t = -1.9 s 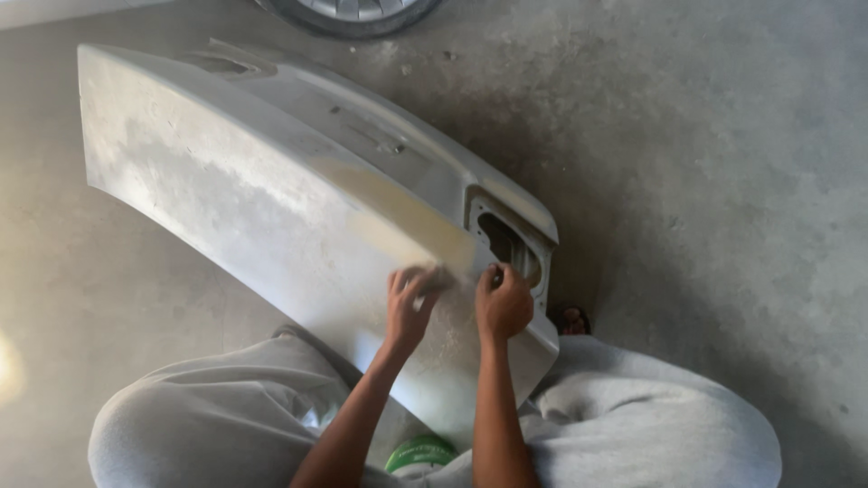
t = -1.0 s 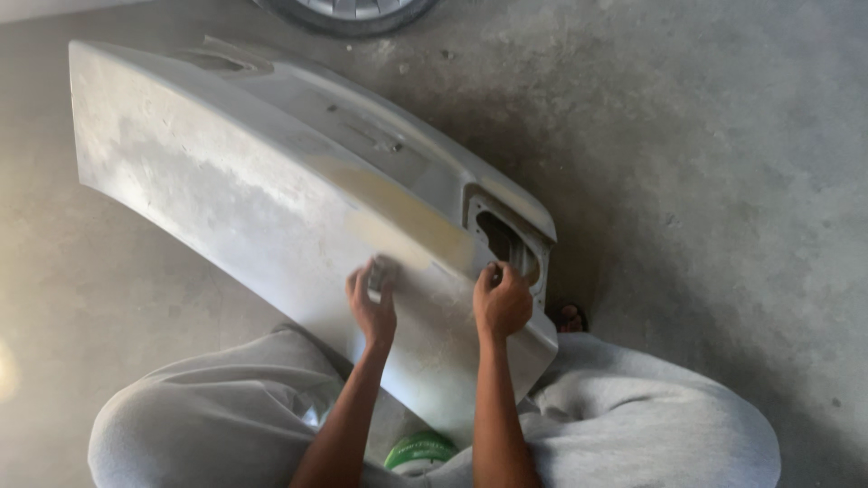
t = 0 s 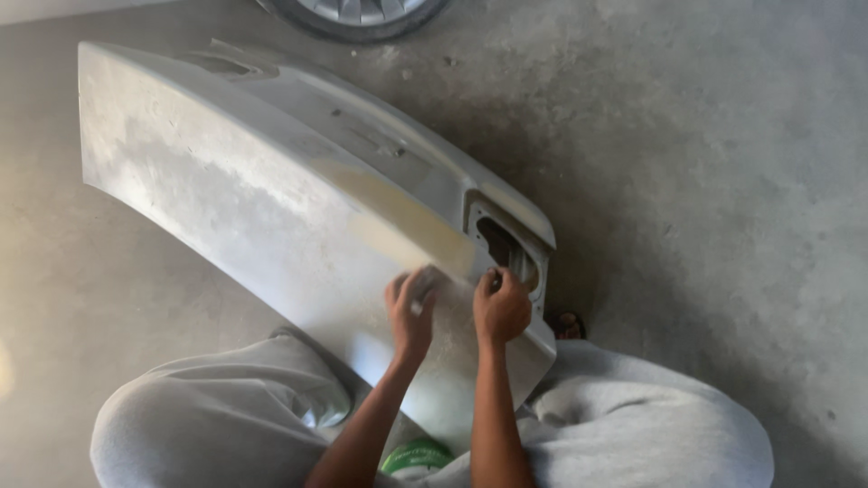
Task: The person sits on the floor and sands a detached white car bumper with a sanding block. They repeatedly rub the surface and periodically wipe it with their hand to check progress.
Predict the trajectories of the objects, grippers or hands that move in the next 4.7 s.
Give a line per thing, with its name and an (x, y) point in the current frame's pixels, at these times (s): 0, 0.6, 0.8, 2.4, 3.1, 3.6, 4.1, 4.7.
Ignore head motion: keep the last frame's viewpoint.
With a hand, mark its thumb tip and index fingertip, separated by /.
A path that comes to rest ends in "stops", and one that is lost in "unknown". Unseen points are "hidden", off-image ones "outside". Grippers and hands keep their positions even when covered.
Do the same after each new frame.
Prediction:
small grey sanding block: (426, 283) (381, 276) (420, 280) hidden (408, 233) (422, 246) (439, 272) (389, 270)
left hand: (422, 294)/(410, 269) (401, 277)/(383, 264) (418, 286)/(407, 261) (439, 264)/(429, 247) (430, 256)/(410, 238) (436, 260)/(419, 240) (431, 274)/(423, 252) (396, 274)/(381, 256)

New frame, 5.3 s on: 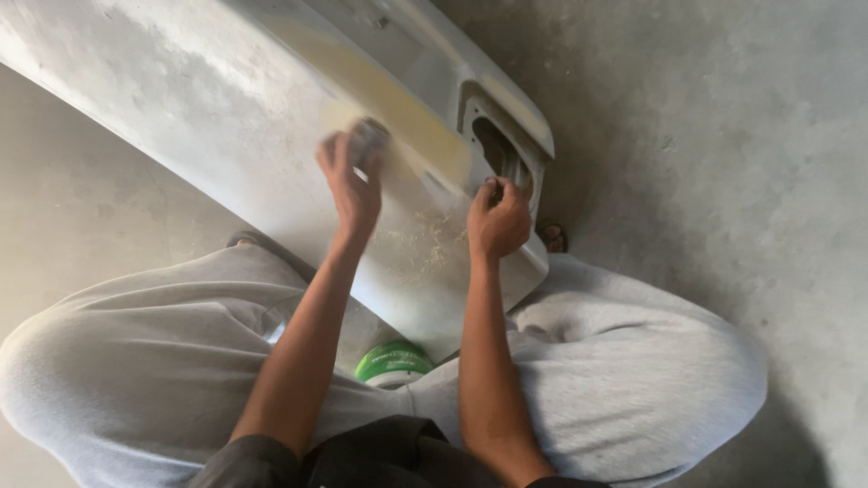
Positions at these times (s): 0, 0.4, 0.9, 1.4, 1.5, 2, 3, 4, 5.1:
small grey sanding block: (365, 141) (370, 155) (411, 172) (436, 179) (429, 155) (413, 155) (401, 189) (373, 193) (407, 158)
left hand: (388, 172)/(377, 142) (387, 172)/(373, 143) (415, 179)/(412, 154) (428, 178)/(432, 150) (426, 173)/(431, 148) (410, 176)/(405, 145) (404, 190)/(397, 158) (396, 197)/(382, 167) (414, 172)/(406, 144)
right hand: (492, 181)/(494, 184) (493, 175)/(496, 178) (502, 173)/(505, 175) (503, 171)/(503, 178) (504, 171)/(504, 176) (513, 169)/(507, 171) (480, 169)/(485, 172) (478, 167)/(484, 170) (494, 146)/(500, 151)

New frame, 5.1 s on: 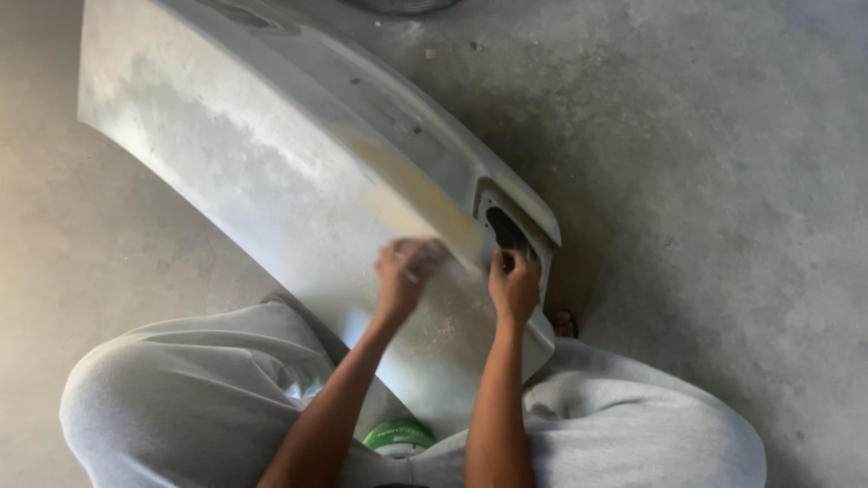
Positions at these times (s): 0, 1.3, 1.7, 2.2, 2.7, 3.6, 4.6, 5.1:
small grey sanding block: (426, 256) (414, 252) (418, 254) (476, 298) (410, 232) (400, 277) (377, 233) (410, 254)
left hand: (431, 267)/(426, 246) (416, 256)/(408, 230) (418, 261)/(416, 236) (445, 288)/(456, 267) (418, 262)/(413, 237) (399, 274)/(390, 248) (399, 254)/(388, 232) (418, 261)/(408, 237)
right hand: (497, 252)/(503, 256) (494, 257)/(498, 263) (494, 261)/(497, 267) (525, 262)/(517, 267) (527, 261)/(519, 269) (508, 258)/(510, 265) stops

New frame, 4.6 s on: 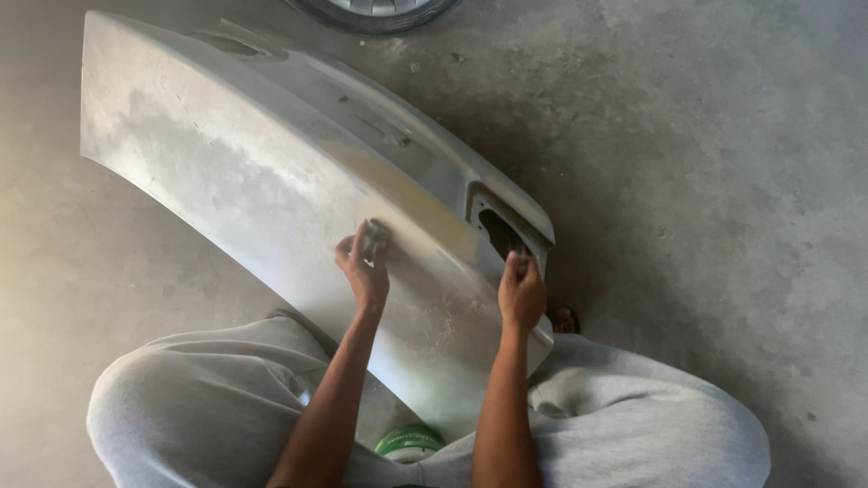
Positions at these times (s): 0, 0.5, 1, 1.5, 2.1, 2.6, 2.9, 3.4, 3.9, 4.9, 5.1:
small grey sanding block: (374, 237) (408, 255) (447, 285) (407, 244) (432, 262) (387, 258) (402, 244) (389, 277) (432, 270) (418, 211) (430, 208)
left hand: (398, 257)/(385, 235) (417, 262)/(405, 238) (428, 282)/(426, 258) (421, 277)/(412, 255) (420, 280)/(409, 254) (409, 273)/(393, 251) (419, 276)/(400, 252) (409, 273)/(392, 251) (423, 274)/(411, 245) (429, 232)/(411, 196) (434, 225)/(422, 178)
right hand: (508, 251)/(510, 260) (502, 255)/(510, 261) (503, 254)/(510, 260) (501, 253)/(507, 263) (502, 254)/(511, 260) (501, 254)/(510, 260) (503, 256)/(508, 261) (503, 258)/(511, 263) (505, 261)/(511, 268) (488, 242)/(485, 232) (457, 220)/(454, 212)

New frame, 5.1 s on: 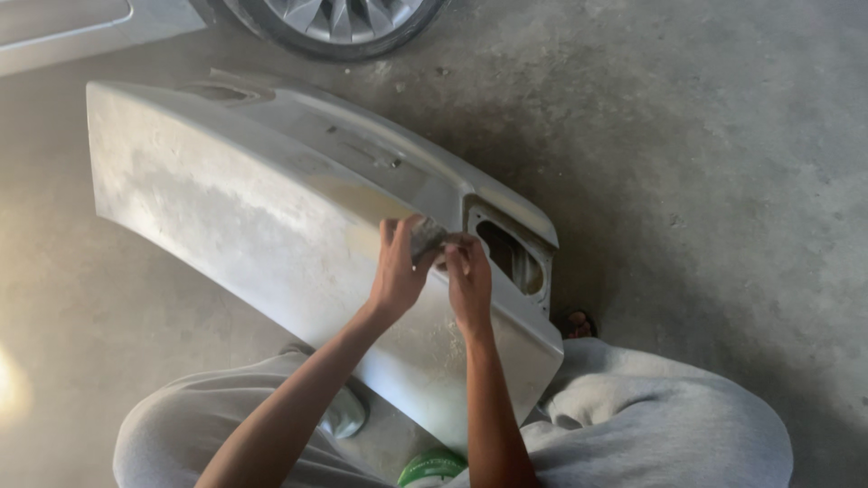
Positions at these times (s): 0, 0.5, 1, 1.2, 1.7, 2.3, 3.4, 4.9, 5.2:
small grey sanding block: (427, 239) (495, 253) (514, 263) (504, 264) (504, 265) (446, 281) (448, 287) (442, 289) (442, 293)
left hand: (433, 252)/(417, 215) (435, 267)/(423, 222) (438, 291)/(430, 245) (434, 286)/(430, 245) (441, 287)/(437, 245) (429, 270)/(433, 240) (425, 271)/(431, 243) (416, 268)/(424, 239) (418, 271)/(426, 242)
right hand: (450, 247)/(449, 238) (499, 252)/(510, 243) (517, 261)/(530, 254) (507, 262)/(518, 254) (501, 264)/(509, 252) (439, 304)/(439, 286) (439, 307)/(436, 290) (431, 311)/(429, 295) (432, 310)/(429, 293)

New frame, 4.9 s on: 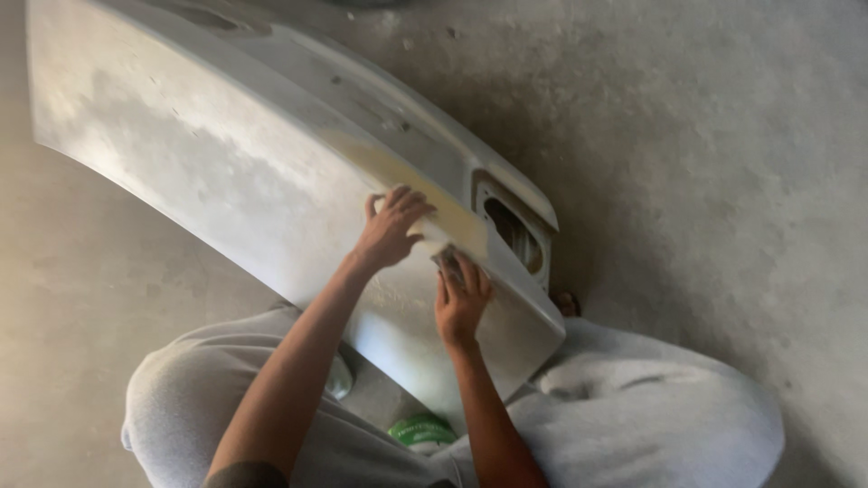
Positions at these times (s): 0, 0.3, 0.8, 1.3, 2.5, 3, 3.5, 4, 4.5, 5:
small grey sanding block: (448, 260) (447, 264) (448, 262) (443, 261) (436, 260) (445, 251) (441, 251) (429, 256) (437, 252) (438, 252)
left hand: (421, 236)/(433, 207) (423, 239)/(434, 209) (424, 238)/(435, 208) (424, 238)/(436, 207) (426, 238)/(436, 208) (427, 238)/(436, 208) (426, 237)/(435, 208) (427, 239)/(437, 210) (421, 230)/(432, 210) (409, 208)/(412, 192)

